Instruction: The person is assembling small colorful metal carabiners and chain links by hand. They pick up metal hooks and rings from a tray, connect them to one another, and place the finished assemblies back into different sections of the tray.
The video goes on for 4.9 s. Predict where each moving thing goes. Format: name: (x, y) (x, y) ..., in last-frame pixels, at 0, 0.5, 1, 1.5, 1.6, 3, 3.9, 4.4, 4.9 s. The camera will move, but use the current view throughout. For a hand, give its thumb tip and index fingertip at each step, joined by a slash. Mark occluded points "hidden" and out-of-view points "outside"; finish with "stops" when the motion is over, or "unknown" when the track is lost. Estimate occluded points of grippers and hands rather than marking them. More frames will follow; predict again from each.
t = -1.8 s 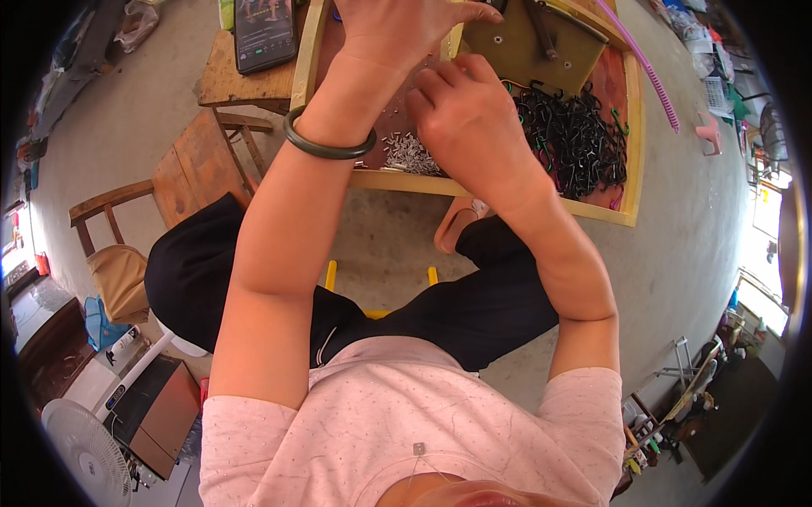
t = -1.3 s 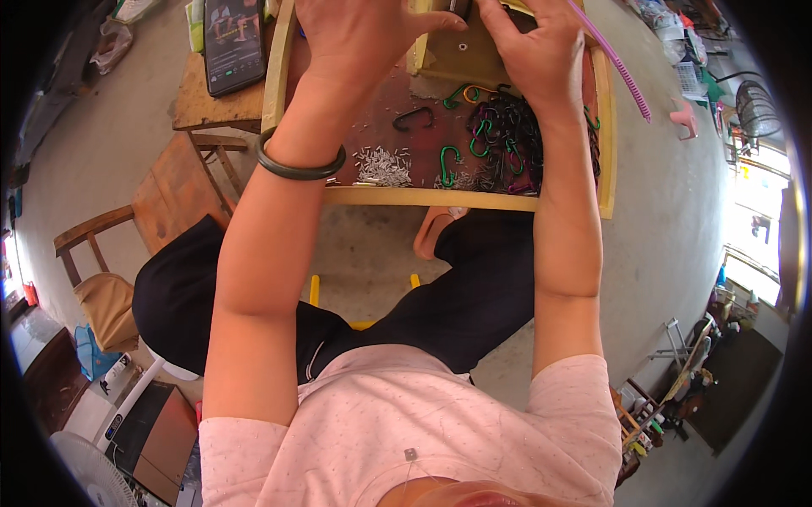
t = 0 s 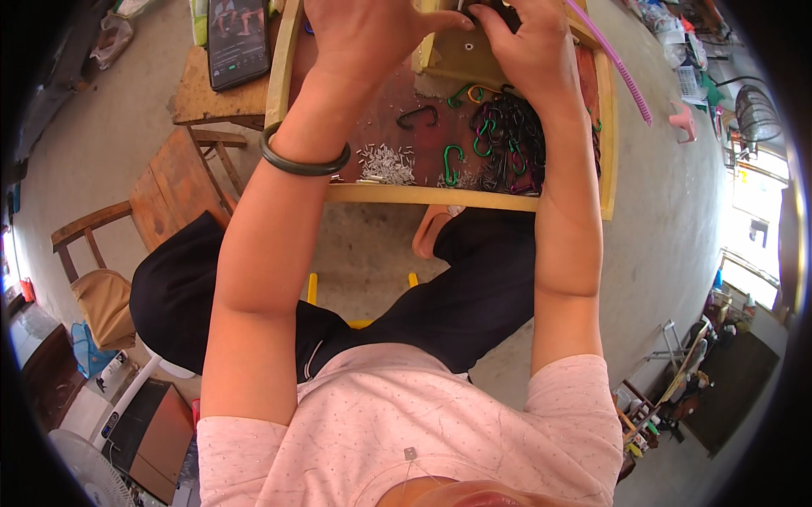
black carabiner: (467, 9) (466, 4) (468, 4) (479, 5) (482, 20) hidden hidden hidden hidden
small silver carabiner gate: hidden hidden hidden hidden hidden hidden (405, 105) (391, 115) (404, 119)
dark metal press lever: (505, 13) hidden hidden hidden hidden (542, 27) stops
left hand: (444, 13)/outside (452, 11)/outside (449, 17)/outside (451, 10)/outside (474, 22)/(455, 11) (280, 75)/(277, 70) (401, 114)/(393, 95) (385, 124)/(384, 112) (398, 130)/(399, 115)
right hand: outside outside outside (496, 6)/outside (506, 24)/(493, 11) (328, 143)/(324, 134) (469, 108)/(465, 95) (486, 161)/(489, 157) (487, 158)/(490, 151)

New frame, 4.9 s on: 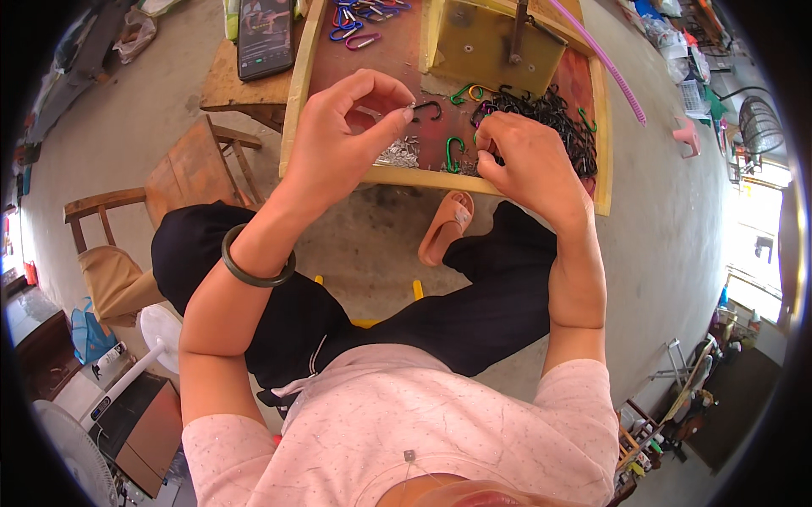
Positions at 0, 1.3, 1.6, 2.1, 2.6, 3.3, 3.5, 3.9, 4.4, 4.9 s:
small silver carabiner gate: (411, 106) (426, 108) (412, 108) (394, 102) (393, 102) (415, 105) (419, 95) (420, 97) (417, 94) (433, 113)
left hand: (405, 115)/(406, 103) (415, 113)/(417, 109) (401, 112)/(400, 107) (390, 105)/(384, 105) (391, 104)/(387, 104) (411, 106)/(408, 101) (410, 106)/(406, 99) (408, 107)/(406, 97) (407, 102)/(404, 93) (411, 122)/(415, 117)
right hand: (488, 152)/(491, 145) (440, 108)/(432, 98) (428, 115)/(420, 105) (442, 152)/(433, 147) (443, 138)/(445, 137) (436, 97)/(430, 95) (430, 91)/(417, 88) (427, 93)/(415, 92) (427, 94)/(421, 94) (437, 119)/(430, 124)

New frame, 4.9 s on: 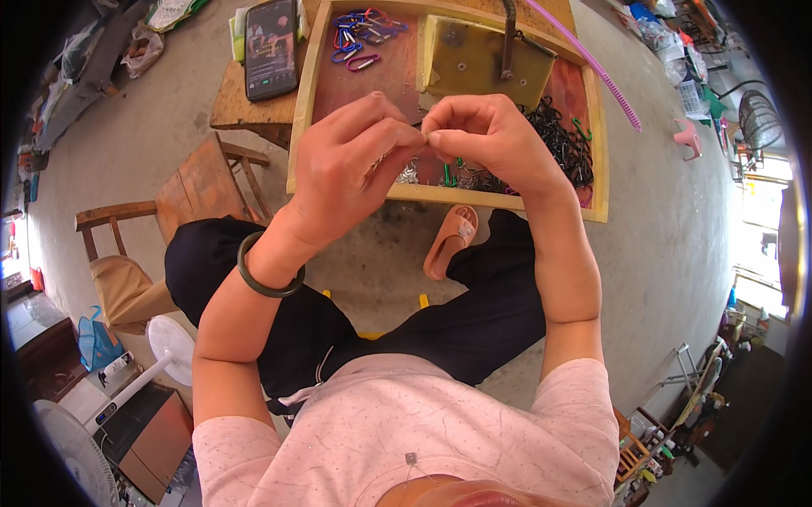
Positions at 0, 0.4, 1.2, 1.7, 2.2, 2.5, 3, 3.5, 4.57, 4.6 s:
black carabiner hook: (417, 127) (417, 127) (417, 127) (417, 127) (417, 127) (417, 127) (409, 125) (459, 82) (461, 40) (463, 41)
small silver carabiner gate: (422, 132) (424, 121) (408, 121) (459, 39) (450, 29) (445, 29) (451, 28) stops
left hand: (406, 140)/(409, 136) (402, 126)/(408, 118) (399, 130)/(399, 121) (392, 109)/(381, 83) (368, 98)/(360, 85) (356, 96)/(350, 84) (359, 102)/(358, 88) (378, 106)/(372, 99) (444, 48)/(441, 57) (446, 47)/(443, 56)
right hand: (431, 136)/(425, 141) (431, 121)/(426, 124) (424, 123)/(417, 110) (474, 33)/(469, 28) (468, 13)/(462, 24) (459, 13)/(448, 7) (428, 119)/(430, 118) (468, 69)/(444, 71) (461, 61)/(468, 16) (463, 57)/(471, 14)

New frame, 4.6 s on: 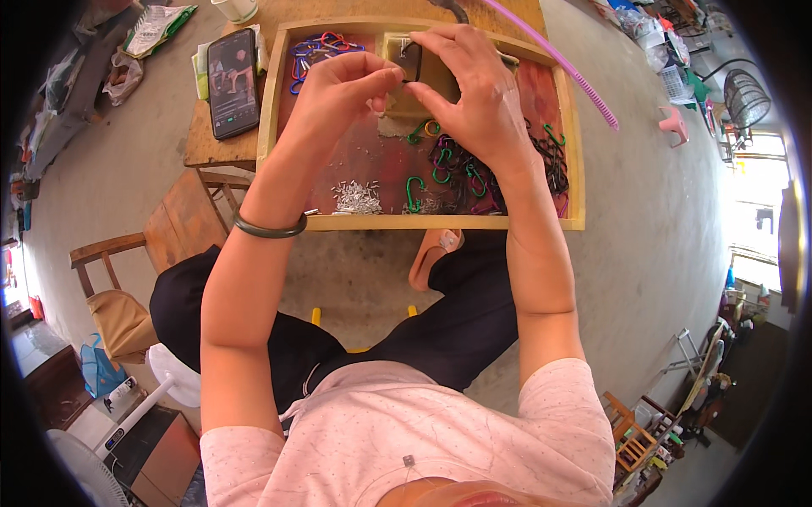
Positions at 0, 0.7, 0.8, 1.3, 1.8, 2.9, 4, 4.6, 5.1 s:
black carabiner hook: (411, 63) (412, 43) (411, 44) (411, 45) (409, 46) hidden hidden hidden (404, 59)
left hand: (397, 70)/(397, 78) (416, 51)/(394, 52) (415, 50)/(394, 53) (408, 51)/(389, 56) (413, 59)/(378, 89) (388, 54)/(357, 16) (389, 58)/(351, 27) (382, 50)/(343, 13) (387, 52)/(348, 12)
right hand: (416, 79)/(419, 32) (416, 61)/(422, 18) (416, 62)/(421, 18) (416, 64)/(421, 21) (437, 27)/outside (419, 39)/(401, 6) (423, 39)/(407, 17) (387, 177)/(382, 173) (384, 179)/(384, 174)

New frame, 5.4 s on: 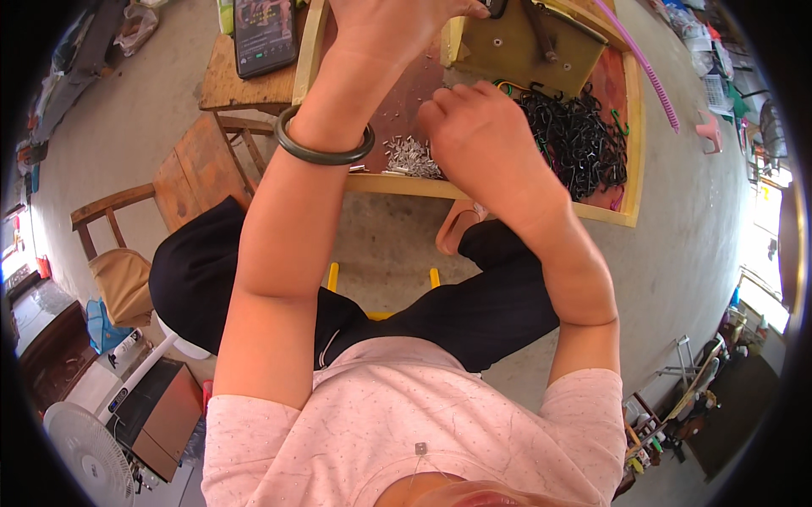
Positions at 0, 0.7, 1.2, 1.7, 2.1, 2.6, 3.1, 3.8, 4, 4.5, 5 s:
black carabiner hook: (496, 8) (498, 2) (493, 4) (499, 4) (498, 2) (495, 5) outside (497, 21) (465, 12) hidden hidden
dark metal press lever: (538, 27) (523, 1) (520, 5) outside outside outside outside (570, 30) stops
left hand: outside (465, 2)/outside (473, 2)/outside (469, 3)/outside (471, 3)/outside (472, 2)/outside (463, 4)/outside (482, 30)/(469, 20) (457, 22)/(438, 14) (327, 9)/(313, 1) (299, 73)/(287, 67)
right hand: (442, 130)/(445, 124) outside outside outside outside outside outside (523, 25)/(507, 11) (533, 23)/(517, 11) (354, 142)/(343, 137) (353, 135)/(345, 132)

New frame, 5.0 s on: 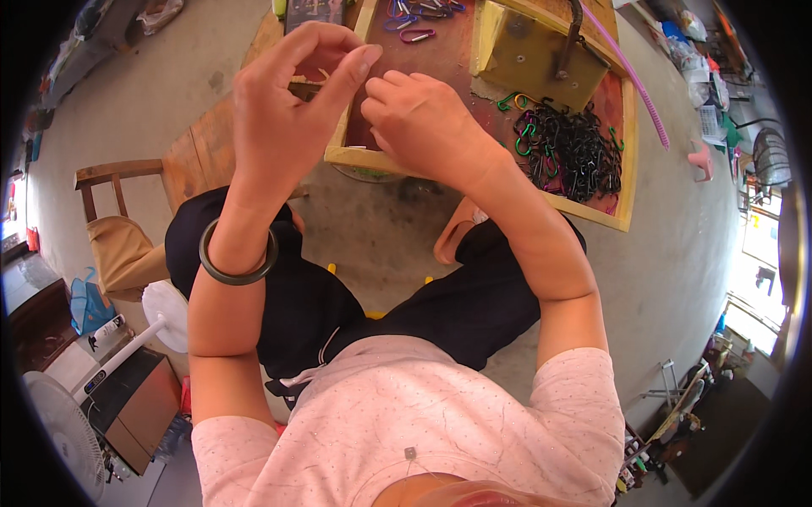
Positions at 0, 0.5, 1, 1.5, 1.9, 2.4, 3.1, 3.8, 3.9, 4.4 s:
small silver carabiner gate: hidden (433, 80) (442, 81) (444, 113) (451, 111) (465, 118) (462, 110) (448, 110) stops
left hand: (366, 52)/(353, 46) (391, 93)/(391, 81) (438, 89)/(435, 75) (441, 119)/(436, 109) (451, 118)/(448, 107) (459, 126)/(462, 114) (460, 116)/(461, 113) (442, 108)/(442, 110) stops
right hand: (384, 125)/(377, 121) (443, 72)/(427, 65) (494, 66)/(487, 54) (521, 155)/(523, 153) (514, 154)/(517, 151) (500, 120)/(496, 109) (478, 114)/(473, 105) (468, 150)/(477, 140) (462, 152)/(473, 143) (484, 141)/(490, 137)

